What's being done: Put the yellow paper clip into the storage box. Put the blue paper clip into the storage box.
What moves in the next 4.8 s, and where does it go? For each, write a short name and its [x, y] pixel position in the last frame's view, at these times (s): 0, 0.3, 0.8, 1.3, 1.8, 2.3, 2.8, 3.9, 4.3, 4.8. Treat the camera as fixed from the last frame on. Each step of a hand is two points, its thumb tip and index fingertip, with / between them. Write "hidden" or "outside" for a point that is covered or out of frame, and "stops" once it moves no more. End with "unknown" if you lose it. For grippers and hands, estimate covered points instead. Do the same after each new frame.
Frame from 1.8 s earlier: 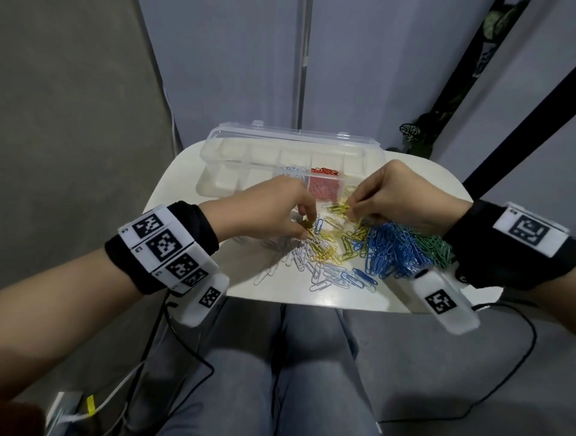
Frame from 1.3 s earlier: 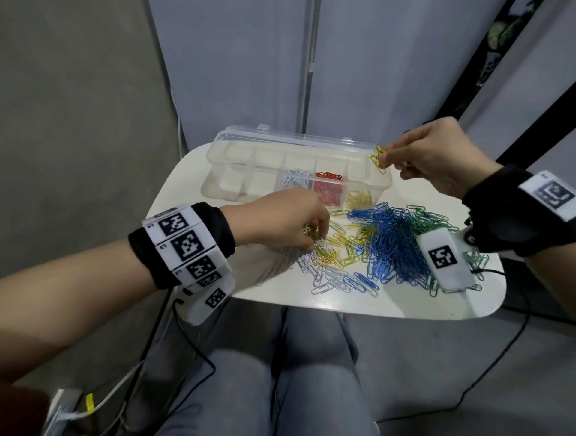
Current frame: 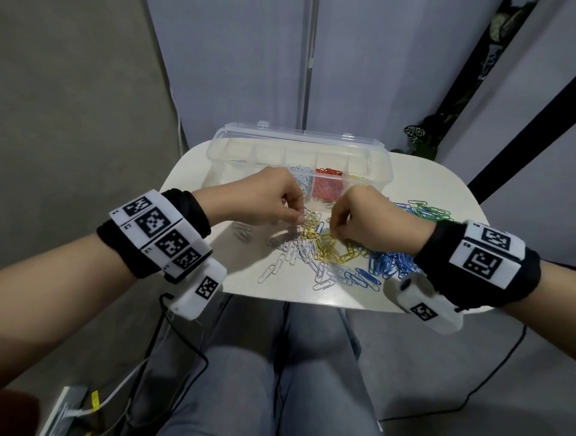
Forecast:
yellow paper clip: hidden hidden [339, 249] [347, 238] [372, 155] hidden hidden hidden hidden hidden
bunch of blue paper clips: hidden hidden hidden hidden hidden hidden [395, 223] [387, 205] [350, 178] [273, 148]
left hand: [305, 220]/[299, 219] [303, 225]/[302, 223] [322, 257]/[330, 240] [333, 261]/[332, 240] [328, 255]/[323, 239] [333, 250]/[332, 232] [403, 250]/[396, 214] [385, 212]/[390, 202] [346, 181]/[352, 171] [272, 145]/[273, 138]
right hand: [339, 230]/[335, 236] [355, 227]/[346, 224] [348, 250]/[338, 247] [354, 243]/[351, 239] [380, 156]/[382, 153] [395, 184]/[393, 175] [439, 220]/[436, 204] [421, 211]/[420, 200] [411, 203]/[411, 195] [398, 196]/[395, 188]

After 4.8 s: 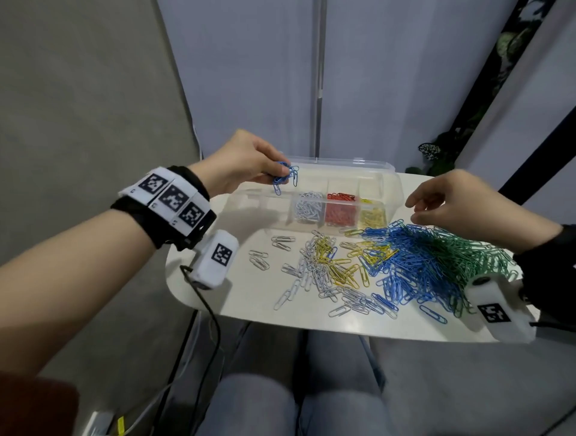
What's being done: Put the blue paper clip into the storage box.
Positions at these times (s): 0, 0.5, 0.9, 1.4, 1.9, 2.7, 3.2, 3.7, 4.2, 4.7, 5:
bunch of blue paper clips: [285, 178] [280, 193] hidden hidden hidden [285, 206] stops
bunch of green paper clips: hidden hidden hidden hidden hidden hidden hidden [395, 244] [416, 235] [365, 211] [297, 180]
left hand: [284, 176]/[285, 169] [279, 192]/[283, 186] [360, 188]/[356, 174] [344, 209]/[347, 202] [336, 191]/[342, 196] [408, 283]/[432, 238] [373, 284]/[386, 245] [335, 244]/[330, 231] [308, 242]/[305, 233] [246, 179]/[242, 172] [238, 181]/[237, 179]
right hand: [411, 219]/[407, 211] [431, 225]/[430, 217] [450, 266]/[462, 216] [410, 295]/[415, 229] [387, 260]/[385, 212] [433, 263]/[445, 228] [410, 263]/[405, 218] [395, 250]/[393, 238] [407, 233]/[404, 221] [358, 206]/[346, 198] [288, 177]/[288, 168]

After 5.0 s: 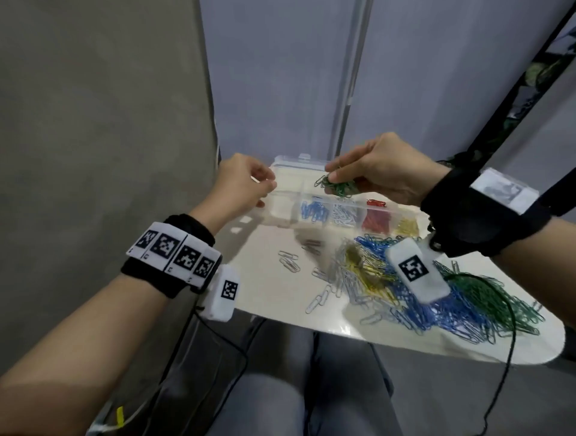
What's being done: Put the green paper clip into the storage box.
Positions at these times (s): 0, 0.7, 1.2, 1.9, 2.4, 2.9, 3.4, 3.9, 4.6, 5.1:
bunch of green paper clips: [337, 186] [284, 186] [282, 204] [282, 204] [282, 204] [282, 204] [282, 204] [282, 204] hidden hidden
bunch of green paper clips: hidden hidden hidden hidden [483, 280] [491, 265] [429, 222] [293, 180] hidden hidden
left hand: [274, 180]/[272, 178] [274, 184]/[273, 183] [267, 182]/[270, 186] [383, 229]/[382, 221] [413, 251]/[411, 242] [412, 251]/[411, 241] [340, 274]/[342, 243] [276, 276]/[276, 258] [328, 275]/[342, 227] [415, 294]/[433, 259]
right hand: [332, 182]/[330, 173] [279, 179]/[285, 172] [338, 164]/[339, 167] [483, 282]/[474, 259] [480, 295]/[475, 278] [492, 263]/[487, 254] [435, 219]/[423, 211] [293, 175]/[297, 168] [388, 194]/[387, 183] [506, 291]/[500, 264]

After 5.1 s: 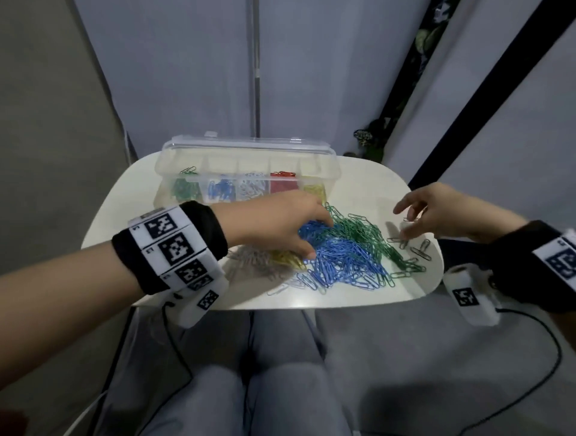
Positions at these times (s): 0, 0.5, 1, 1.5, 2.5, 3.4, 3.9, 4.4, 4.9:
bunch of green paper clips: hidden hidden [361, 227] [354, 220] [189, 171] hidden hidden hidden hidden
bunch of green paper clips: hidden hidden hidden [377, 238] [369, 234] [349, 191] [188, 145] hidden hidden
left hand: [318, 256]/[334, 220] [357, 233]/[370, 211] [359, 235]/[371, 220] [355, 218]/[358, 214] [186, 166]/[187, 161] [186, 157]/[186, 147] [147, 170]/[145, 157] [185, 194]/[181, 168] [298, 238]/[301, 214]
right hand: [398, 239]/[394, 217] [399, 243]/[382, 240] [407, 284]/[401, 244] [376, 251]/[375, 238] [374, 244]/[378, 239] [352, 201]/[353, 200] [190, 148]/[193, 142] [194, 147]/[204, 147] [335, 232]/[330, 217]

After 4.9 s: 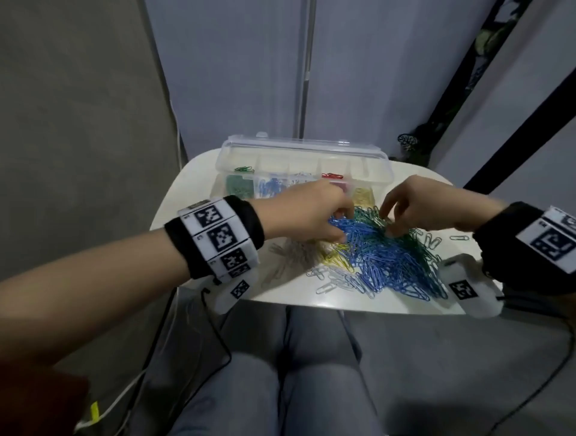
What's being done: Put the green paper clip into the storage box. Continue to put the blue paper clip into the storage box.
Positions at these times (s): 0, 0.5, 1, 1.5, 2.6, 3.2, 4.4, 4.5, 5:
bunch of blue paper clips: hidden [351, 230] [346, 218] [337, 193] hidden hidden hidden hidden hidden
bunch of blue paper clips: hidden hidden hidden hidden hidden [334, 218] [316, 192] [313, 181] [274, 154]
left hand: [347, 240]/[350, 216] [344, 237]/[347, 225] [339, 222]/[341, 214] [328, 199]/[327, 192] [308, 154]/[306, 141] [326, 226]/[322, 216] [314, 188]/[315, 185] [308, 178]/[311, 174] [271, 151]/[270, 148]
right hand: [384, 237]/[380, 221] [362, 247]/[351, 222] [361, 239]/[359, 230] [354, 229]/[354, 216] [341, 230]/[334, 208] [345, 244]/[342, 222] [336, 231]/[334, 228] [339, 224]/[335, 223] [345, 215]/[347, 214]

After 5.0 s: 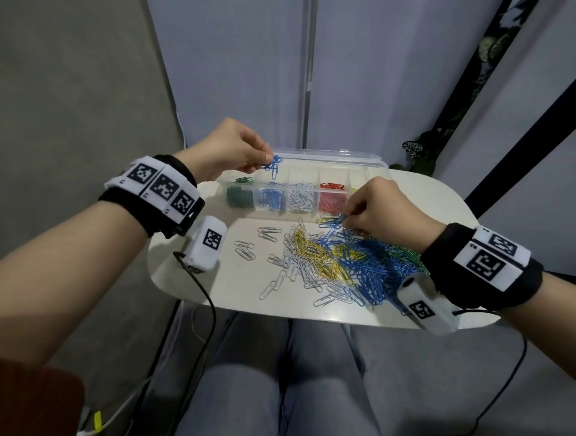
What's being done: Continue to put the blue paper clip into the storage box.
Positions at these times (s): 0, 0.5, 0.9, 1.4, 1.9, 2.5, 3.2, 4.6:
bunch of blue paper clips: [340, 221] [335, 197] [280, 165] hidden hidden hidden hidden hidden
bunch of blue paper clips: hidden hidden hidden hidden hidden [359, 239] [351, 229] hidden
green paper clip: hidden hidden hidden hidden hidden hidden [363, 221] [274, 166]
left hand: [270, 162]/[269, 160] [276, 151]/[272, 151] [258, 154]/[255, 156] [310, 201]/[306, 189] [370, 248]/[365, 228] [360, 240]/[360, 231] [346, 236]/[346, 225] [235, 131]/[234, 135]
right hand: [344, 226]/[345, 225] [334, 200]/[332, 196] [279, 166]/[283, 161] [339, 192]/[332, 182] [390, 269]/[382, 242] [390, 259]/[390, 235] [362, 222]/[363, 223] [284, 163]/[285, 160]

